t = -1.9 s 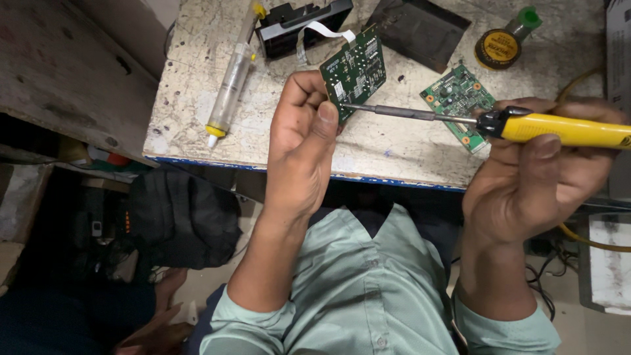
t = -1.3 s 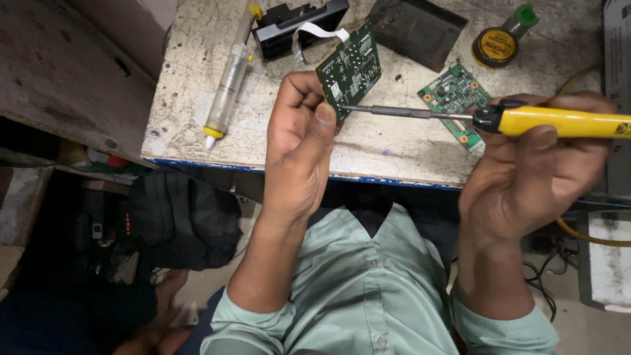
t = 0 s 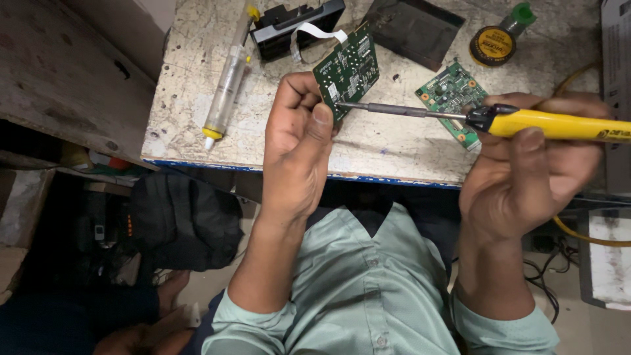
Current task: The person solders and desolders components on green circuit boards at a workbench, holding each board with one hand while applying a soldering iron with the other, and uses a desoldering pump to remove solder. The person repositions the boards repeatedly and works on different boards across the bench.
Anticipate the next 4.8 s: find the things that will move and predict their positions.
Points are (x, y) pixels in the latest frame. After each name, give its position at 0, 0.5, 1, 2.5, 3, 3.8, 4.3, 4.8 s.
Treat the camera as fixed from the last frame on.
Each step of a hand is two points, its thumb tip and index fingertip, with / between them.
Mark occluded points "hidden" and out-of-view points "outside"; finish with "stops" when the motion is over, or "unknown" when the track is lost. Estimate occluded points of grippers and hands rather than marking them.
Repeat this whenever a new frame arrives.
yellow-handled soldering iron: (497, 120) (505, 94) (512, 75) (534, 104) (515, 107) (506, 102) (500, 107) (503, 108)
right hand: (534, 130)/(548, 109) (552, 94)/(560, 76) (548, 71)/(557, 52) (594, 119)/(565, 95) (576, 111)/(565, 91) (555, 100)/(569, 86) (545, 109)/(559, 96) (553, 114)/(561, 103)

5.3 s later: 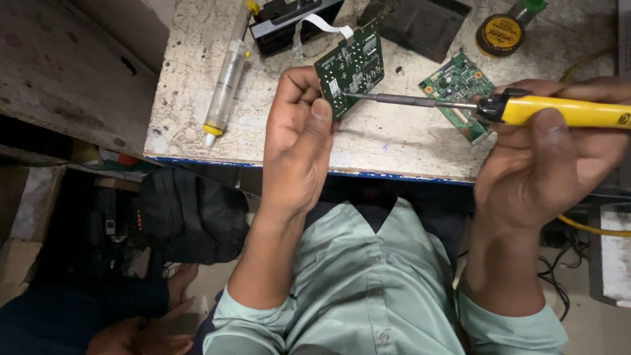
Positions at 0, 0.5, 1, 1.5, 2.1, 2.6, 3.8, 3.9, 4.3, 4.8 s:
green circuit board with white ribbon cable: (350, 68) (350, 68) (348, 68) (346, 67) (338, 59) stops
yellow-handled soldering iron: (507, 108) (503, 107) (512, 122) (497, 140) (472, 189) (446, 200) (415, 217) (412, 218) (410, 219) (406, 219)
right hand: (546, 112)/(574, 94) (544, 116)/(574, 95) (543, 144)/(584, 118) (537, 173)/(577, 153) (537, 210)/(502, 180) (436, 227)/(484, 215) (407, 228)/(452, 242) (404, 228)/(445, 242) (408, 227)/(437, 242) (398, 234)/(430, 243)

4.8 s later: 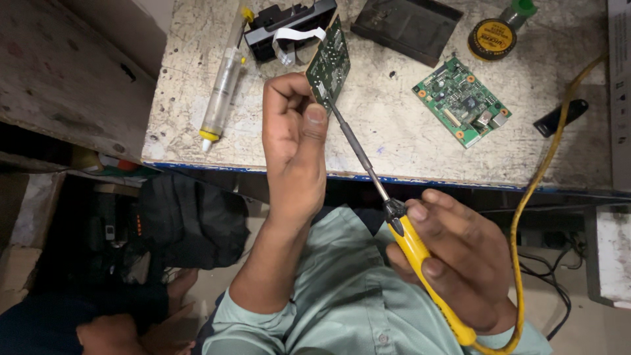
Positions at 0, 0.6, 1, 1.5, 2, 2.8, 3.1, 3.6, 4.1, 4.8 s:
green circuit board with white ribbon cable: (328, 63) (328, 63) (321, 65) (333, 72) (332, 72) (351, 69) (357, 68) (354, 69) (356, 51) (367, 58)
yellow-handled soldering iron: (400, 223) (393, 226) (489, 191) (491, 152) (518, 45) outside outside outside outside outside
left hand: (320, 105)/(317, 94) (321, 105)/(318, 95) (324, 106)/(313, 92) (313, 104)/(312, 90) (302, 105)/(311, 88) (326, 102)/(343, 87) (328, 102)/(345, 89) (326, 99)/(350, 90) (348, 68)/(327, 17) (358, 62)/(338, 20)
right hand: (393, 238)/(423, 247) (380, 249)/(417, 251) (476, 245)/(507, 222) (496, 167)/(553, 172) (429, 132)/(492, 114) (350, 96)/(375, 43) (365, 93)/(392, 52) (355, 94)/(387, 39) (374, 90)/(416, 4) (398, 40)/outside

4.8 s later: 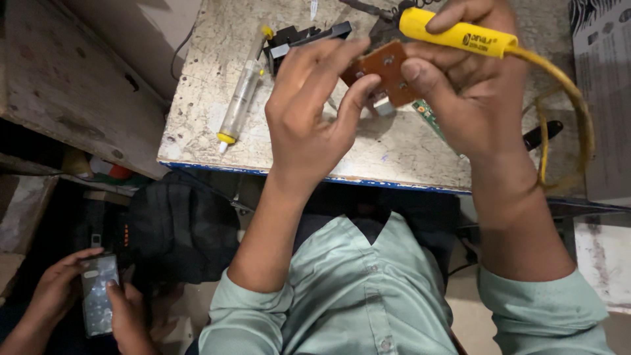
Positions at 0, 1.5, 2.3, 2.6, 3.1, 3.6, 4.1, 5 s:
green circuit board with white ribbon cable: (383, 74) (394, 73) (376, 138) (410, 104) (404, 82) (404, 78) (386, 74) (370, 90)
yellow-handled soldering iron: (416, 24) (499, 45) (407, 114) (452, 78) (428, 79) (450, 69) (564, 103) (545, 93)
left hand: (374, 77)/(362, 40) (379, 102)/(396, 93) (366, 149)/(370, 138) (388, 141)/(381, 130) (391, 117)/(369, 83) (381, 110)/(375, 88) (378, 104)/(347, 83) (366, 126)/(327, 97)
right hand: (409, 60)/(441, 19) (461, 98)/(489, 90) (397, 150)/(415, 109) (438, 118)/(440, 94) (411, 118)/(408, 99) (416, 112)/(429, 100) (629, 142)/(599, 109) (617, 98)/(560, 98)

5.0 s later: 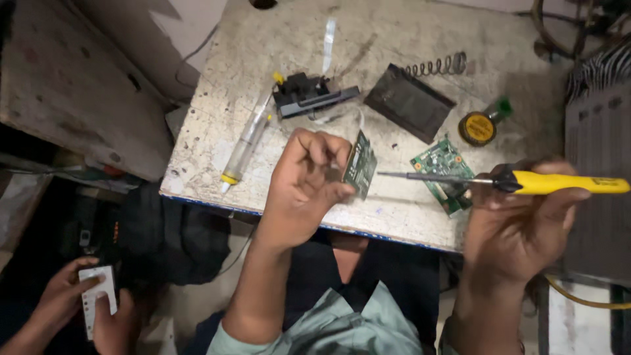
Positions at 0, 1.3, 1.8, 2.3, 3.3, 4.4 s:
green circuit board with white ribbon cable: (361, 165) (364, 195) (359, 177) (349, 154) stops
yellow-handled soldering iron: (520, 181) (480, 174) (515, 183) (470, 266) (447, 249) (441, 255)
left hand: (353, 195)/(320, 167) (346, 216)/(327, 187) (351, 204)/(318, 172) (349, 183)/(309, 166) (344, 182)/(304, 163) (344, 175)/(302, 166)
right hand: (580, 201)/(531, 189) (522, 170)/(484, 172) (557, 196)/(522, 188) (497, 268)/(465, 250) (444, 260)/(465, 252) (433, 269)/(458, 261)

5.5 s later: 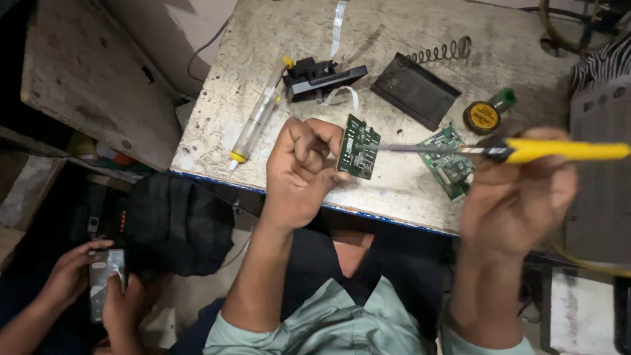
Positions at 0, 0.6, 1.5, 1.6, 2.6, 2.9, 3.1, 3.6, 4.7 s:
green circuit board with white ribbon cable: (359, 147) (362, 153) (367, 159) stops
yellow-handled soldering iron: (510, 151) (476, 54) (452, 61) stops
left hand: (346, 170)/(310, 153) (348, 178)/(311, 165) (353, 183)/(319, 169) stops
right hand: (551, 161)/(522, 154) (502, 21)/(475, 52) (480, 33)/(451, 62) (480, 34)/(452, 64) (479, 38)/(451, 63) (476, 39)/(450, 62) (475, 38)/(451, 59) (480, 39)/(452, 62) (472, 33)/(451, 50)

